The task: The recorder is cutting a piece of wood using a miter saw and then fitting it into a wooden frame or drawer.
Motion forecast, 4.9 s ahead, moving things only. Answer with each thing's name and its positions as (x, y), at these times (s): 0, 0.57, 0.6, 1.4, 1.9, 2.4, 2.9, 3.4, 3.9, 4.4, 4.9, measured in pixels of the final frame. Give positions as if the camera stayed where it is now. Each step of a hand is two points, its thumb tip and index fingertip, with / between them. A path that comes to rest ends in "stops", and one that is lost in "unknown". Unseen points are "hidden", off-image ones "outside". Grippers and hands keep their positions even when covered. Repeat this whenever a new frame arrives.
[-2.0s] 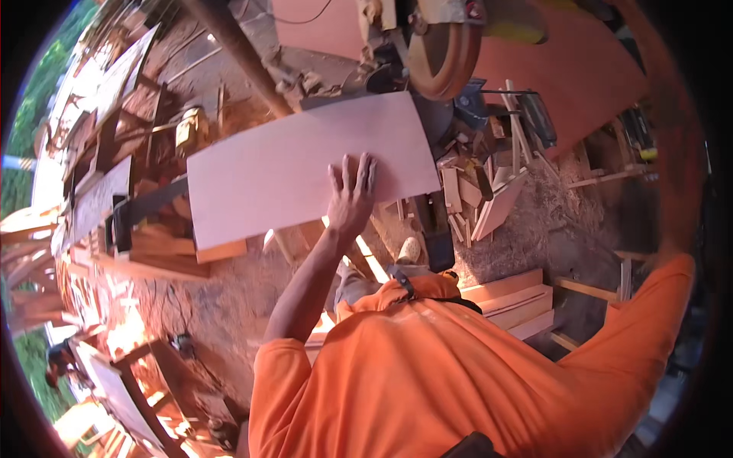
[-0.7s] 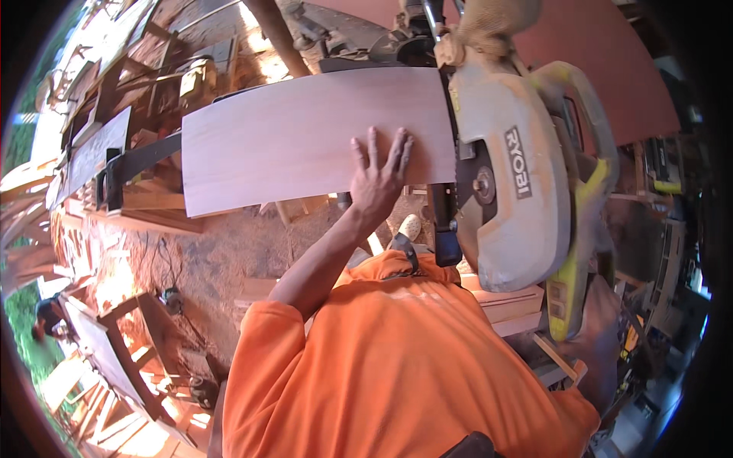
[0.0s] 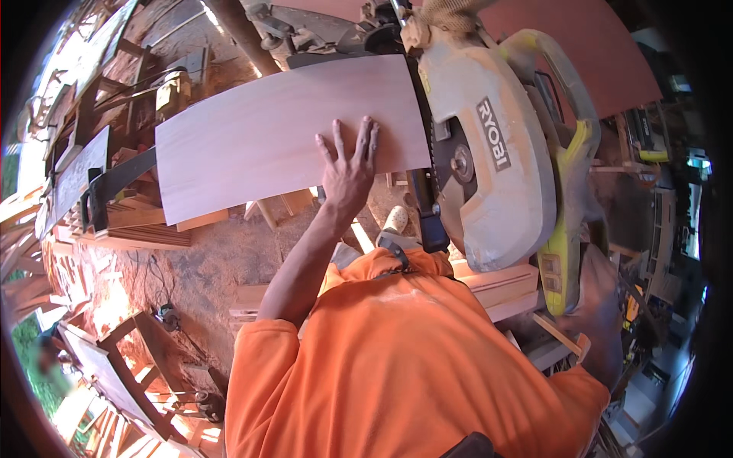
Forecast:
grey and yellow Ryobi miter saw: (498, 151) (500, 161) (502, 159) (499, 155) (506, 161) (504, 161) (502, 157) (510, 160) (511, 160) (521, 159) (516, 163)
right hand: (548, 305)/(578, 255) (547, 319)/(578, 261) (545, 322)/(577, 264) (550, 308)/(574, 259) (540, 317)/(570, 268) (531, 319)/(564, 266) (538, 305)/(562, 265) (533, 328)/(566, 265) (533, 315)/(564, 261) (544, 327)/(574, 270) (535, 325)/(567, 268)

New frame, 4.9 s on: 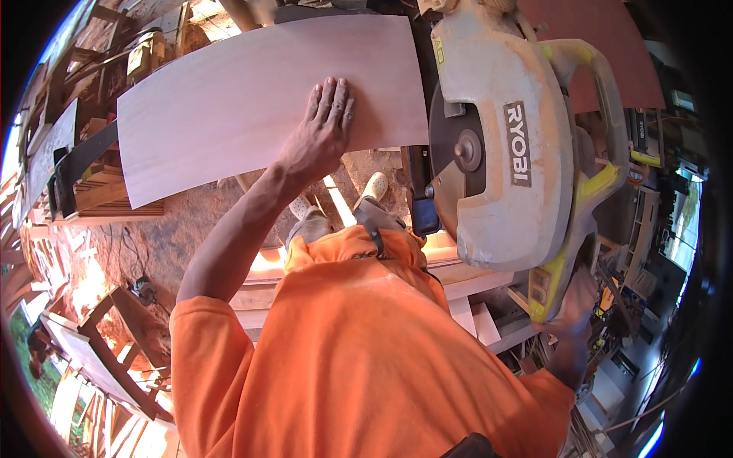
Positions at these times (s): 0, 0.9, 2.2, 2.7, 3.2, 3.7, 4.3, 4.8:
pale rectangular wooden board: (271, 98) (264, 104) (262, 103) (259, 107) (260, 100) (261, 100) (269, 96) (274, 94)
grey and yellow Ryobi miter saw: (517, 149) (509, 142) (503, 47) outside outside (469, 4) (518, 127) (502, 141)
left hand: (330, 133)/(347, 94) (331, 139)/(347, 100) (344, 140)/(350, 103) (345, 142)/(353, 106) (332, 144)/(348, 95) (311, 152)/(331, 100) (306, 156)/(326, 94) (305, 161)/(326, 95)
right hand: (523, 318)/(559, 264) (511, 293)/(539, 253) (533, 208)/(549, 176) (536, 145)/(549, 114) (523, 120)/(540, 85) (528, 126)/(540, 99) (551, 289)/(589, 244) (528, 308)/(566, 262)

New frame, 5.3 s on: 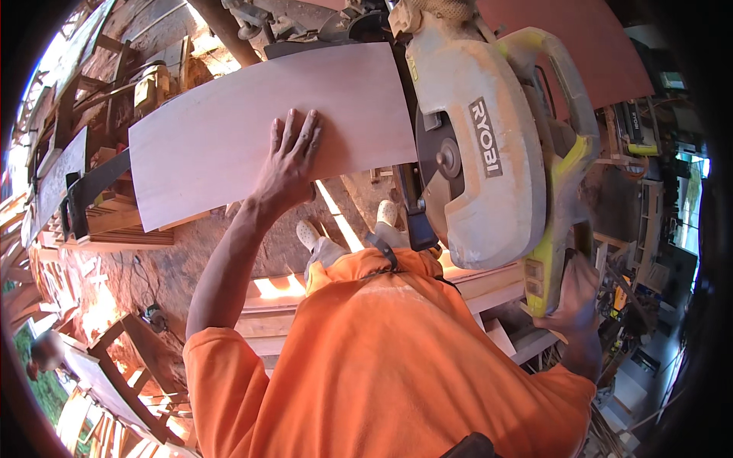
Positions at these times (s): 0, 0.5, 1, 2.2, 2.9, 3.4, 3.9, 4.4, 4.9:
pale rectangular wooden board: (271, 125) (272, 129) hidden (265, 132) (265, 132) (264, 135) (262, 134) stops
grey and yellow Ryobi miter saw: (488, 149) (498, 154) hidden hidden hidden hidden (479, 40) (450, 8) (510, 90)

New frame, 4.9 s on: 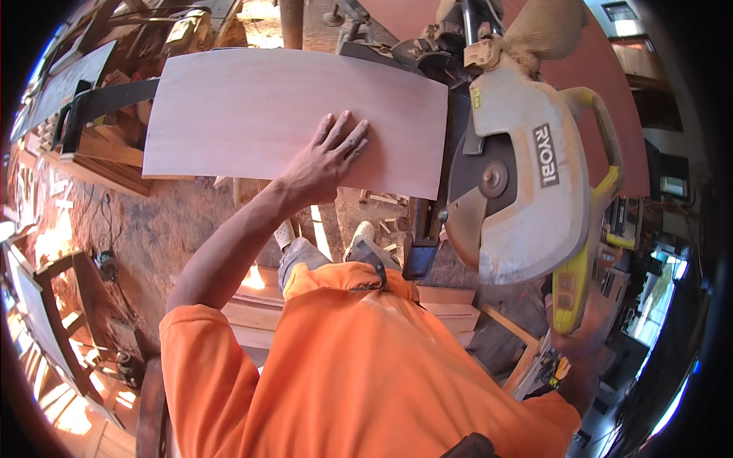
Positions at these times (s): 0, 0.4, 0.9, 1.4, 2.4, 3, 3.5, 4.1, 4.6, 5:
grey and yellow Ryobi miter saw: (541, 169) (527, 188) (520, 191) (524, 192) (513, 189) (513, 171) (519, 150) (522, 111) (517, 90) (502, 89)
left hand: (330, 175)/(366, 137) (326, 176)/(363, 136) (324, 174)/(359, 138) (327, 176)/(361, 139) (330, 186)/(362, 141) (329, 179)/(359, 142) (333, 182)/(361, 146) (340, 184)/(363, 149) (340, 184)/(365, 151) (286, 184)/(313, 151)
right hand: (553, 304)/(571, 281) (535, 320)/(549, 302) (523, 324)/(538, 301) (512, 329)/(533, 301) (495, 315)/(523, 286) (497, 305)/(525, 274) (507, 284)/(533, 258) (523, 238)/(539, 223) (525, 214)/(548, 185) (517, 196)/(562, 178)

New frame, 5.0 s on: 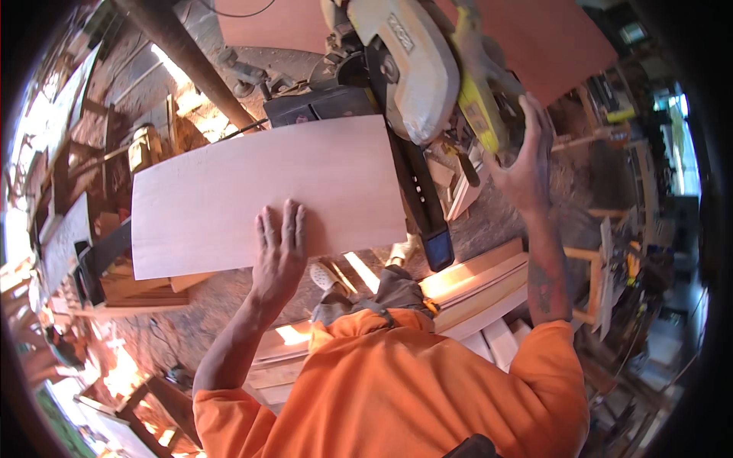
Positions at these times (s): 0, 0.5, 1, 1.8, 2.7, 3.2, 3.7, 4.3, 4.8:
pale rectangular wooden board: (269, 195) (343, 319) (568, 227) (617, 162) (637, 171) (640, 171) (638, 177) (636, 172) (644, 169)
grey and yellow Ryobi miter saw: (421, 57) (454, 72) (454, 72) hidden hidden hidden hidden hidden hidden
left hand: (291, 247)/(297, 209) (283, 345)/(320, 316) (543, 255)/(539, 228) (613, 154)/(611, 147) (648, 157)/(648, 157) (640, 153)/(638, 156) (638, 158)/(637, 159) (636, 170)/(634, 170) (646, 168)/(645, 169)
right hand: (495, 148)/(525, 107) (440, 300)/(446, 263) (576, 245)/(591, 233) (592, 209)/(591, 208) (622, 204)/(616, 205) (643, 206)/(637, 204) (636, 201)/(632, 199) (630, 212)/(627, 213) (644, 181)/(646, 180)

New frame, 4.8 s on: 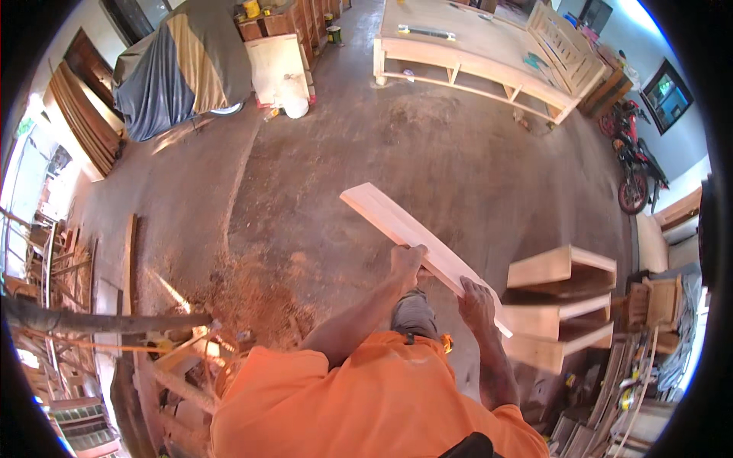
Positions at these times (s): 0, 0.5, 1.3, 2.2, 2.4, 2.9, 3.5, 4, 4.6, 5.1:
pale rectangular wooden board: (426, 250) (454, 122) (436, 71) (411, 73) (411, 74) (414, 73) (416, 75) (415, 78) (424, 75) (427, 73)
left hand: (426, 249)/(427, 249) (442, 118)/(440, 120) (429, 69)/(430, 72) (413, 65)/(418, 68) (414, 64)/(418, 69) (414, 61)/(416, 68) (414, 63)/(413, 69) (411, 67)/(411, 67) (400, 65)/(399, 68) (394, 64)/(386, 67)
right hand: (460, 297)/(462, 279) (485, 137)/(480, 131) (454, 77)/(452, 74) (437, 75)/(437, 71) (438, 75)/(438, 72) (452, 72)/(451, 69) (463, 76)/(464, 77) (465, 79)/(467, 79) (462, 83)/(464, 80) (464, 86)/(464, 81)

